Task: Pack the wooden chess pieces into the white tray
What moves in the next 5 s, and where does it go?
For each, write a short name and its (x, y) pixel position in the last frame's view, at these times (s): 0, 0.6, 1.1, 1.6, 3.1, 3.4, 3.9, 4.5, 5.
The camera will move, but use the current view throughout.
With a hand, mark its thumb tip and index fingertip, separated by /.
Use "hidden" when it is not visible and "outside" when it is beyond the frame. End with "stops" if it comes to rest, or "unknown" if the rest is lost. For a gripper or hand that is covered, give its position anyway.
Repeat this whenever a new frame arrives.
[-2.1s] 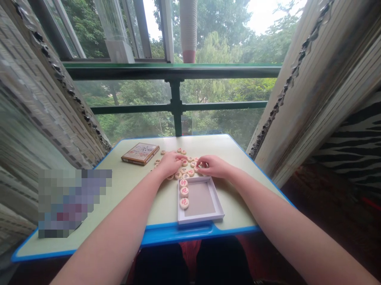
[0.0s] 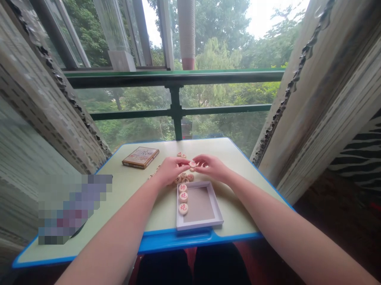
round wooden chess piece with red 车: (193, 164) (191, 166) (190, 163) (182, 198) (193, 199) (181, 202) (180, 201) (177, 203) (180, 205)
left hand: (191, 167)/(192, 164) (191, 169)/(192, 166) (189, 169)/(189, 164) (182, 206)/(181, 193) (180, 215)/(179, 213) (176, 211)/(180, 208) (177, 215)/(182, 211) (176, 214)/(177, 200) (177, 212)/(179, 198)
right hand: (193, 168)/(192, 164) (192, 169)/(192, 166) (192, 169)/(189, 164) (186, 207)/(185, 197) (195, 208)/(193, 202) (185, 213)/(186, 206) (179, 210)/(177, 202) (176, 210)/(176, 199) (185, 211)/(182, 207)

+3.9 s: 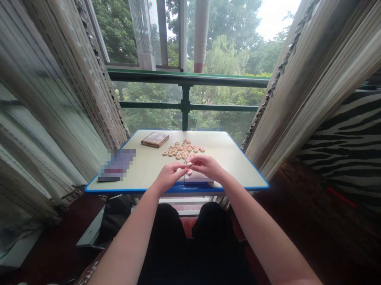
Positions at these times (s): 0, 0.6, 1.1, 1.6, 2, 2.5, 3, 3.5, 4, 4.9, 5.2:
left hand: (188, 169)/(190, 170) (187, 169)/(187, 164) (187, 169)/(188, 164) (188, 169)/(188, 168) (187, 169)/(188, 168) (186, 165)/(186, 164) (188, 141)/(188, 141) (185, 144)/(187, 146) (186, 146)/(188, 147) (189, 147)/(190, 147) (191, 148)/(192, 147)
right hand: (189, 167)/(188, 164) (188, 165)/(187, 162) (192, 170)/(190, 169) (192, 170)/(190, 170) (192, 170)/(190, 170) (195, 164)/(192, 164) (195, 145)/(192, 145) (193, 150)/(192, 151) (194, 151)/(192, 151) (194, 150)/(193, 149) (194, 147)/(194, 146)

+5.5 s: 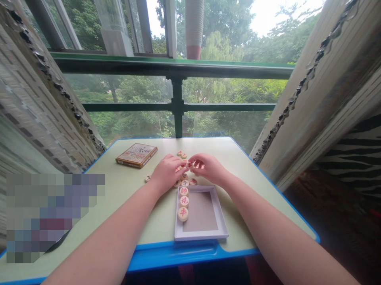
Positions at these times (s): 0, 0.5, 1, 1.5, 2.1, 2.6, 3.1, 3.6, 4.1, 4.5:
round wooden chess piece with red 车: (189, 165) (189, 162) (188, 161) (189, 162) (189, 181) (180, 223) (179, 225) (180, 225) stops
left hand: (187, 168)/(188, 164) (186, 166)/(187, 164) (185, 166)/(187, 163) (187, 165)/(189, 161) (188, 191)/(189, 182) (178, 238)/(181, 220) (177, 242)/(180, 224) (178, 241)/(179, 227) (178, 240)/(181, 228) (178, 246)/(181, 235)
right hand: (192, 169)/(189, 165) (190, 166)/(189, 164) (190, 165)/(189, 161) (192, 163)/(190, 160) (196, 189)/(193, 184) (185, 237)/(182, 229) (183, 238)/(181, 230) (183, 238)/(183, 231) (184, 236)/(182, 234) (189, 234)/(188, 238)

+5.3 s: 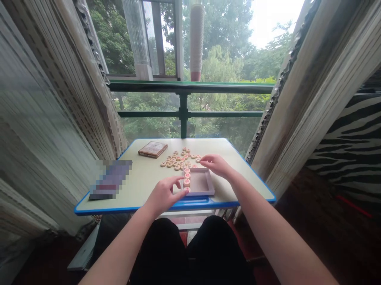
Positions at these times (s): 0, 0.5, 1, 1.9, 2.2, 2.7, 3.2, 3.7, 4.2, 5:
round wooden chess piece with red 马: hidden hidden hidden (187, 163) (188, 160) (190, 156) (193, 155) (195, 157) (195, 155) (194, 151)
left hand: (187, 188)/(186, 179) (188, 149)/(190, 149) (187, 157)/(190, 159) (184, 159)/(190, 161) (184, 159)/(191, 159) (189, 155)/(190, 152) (192, 157)/(193, 154) (193, 158)/(195, 156) (193, 156)/(194, 155) (193, 155)/(194, 153)
right hand: (201, 163)/(198, 165) (204, 157)/(200, 156) (204, 158)/(202, 156) (203, 159)/(201, 158) (204, 160)/(200, 158) (200, 158)/(199, 156) (198, 159)/(195, 156) (197, 159)/(194, 156) (196, 157)/(194, 154) (196, 155)/(195, 152)

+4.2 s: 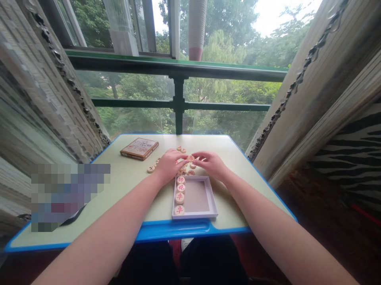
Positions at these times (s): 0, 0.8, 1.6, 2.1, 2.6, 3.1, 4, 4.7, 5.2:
round wooden chess piece with red 马: (191, 158) (190, 154) (173, 197) (175, 211) (176, 208) stops
left hand: (188, 160)/(189, 158) (189, 159)/(189, 156) (176, 205)/(176, 198) (173, 216)/(173, 211) (174, 214)/(175, 207) (172, 212)/(176, 206) (168, 214)/(176, 209) (164, 212)/(176, 206) (173, 171)/(176, 166)
right hand: (192, 162)/(191, 157) (192, 160)/(191, 155) (179, 205)/(177, 197) (180, 217)/(175, 211) (178, 214)/(175, 209) (177, 216)/(175, 210) (179, 214)/(178, 212) (182, 215)/(178, 214) (191, 172)/(187, 170)

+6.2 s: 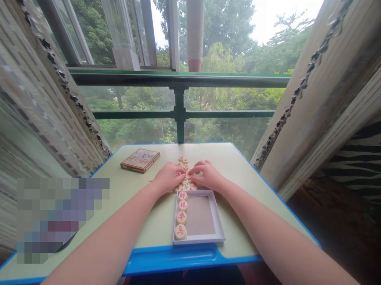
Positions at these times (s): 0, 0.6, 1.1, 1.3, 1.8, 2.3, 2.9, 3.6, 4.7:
round wooden chess piece with red character: hidden (186, 175) (189, 177) (189, 175) (189, 168) (189, 168) (191, 186) (190, 200) (190, 199)
left hand: (185, 175)/(187, 176) (182, 174)/(186, 175) (183, 176)/(188, 178) (185, 176)/(188, 174) (189, 170)/(189, 166) (190, 170)/(189, 166) (189, 189)/(189, 184) (185, 192)/(187, 191) (184, 192)/(187, 191)
right hand: (189, 177)/(188, 175) (192, 177)/(188, 175) (190, 180)/(189, 177) (191, 179)/(191, 175) (192, 172)/(190, 167) (191, 172)/(189, 169) (193, 191)/(195, 186) (193, 206)/(196, 201) (194, 201)/(194, 198)

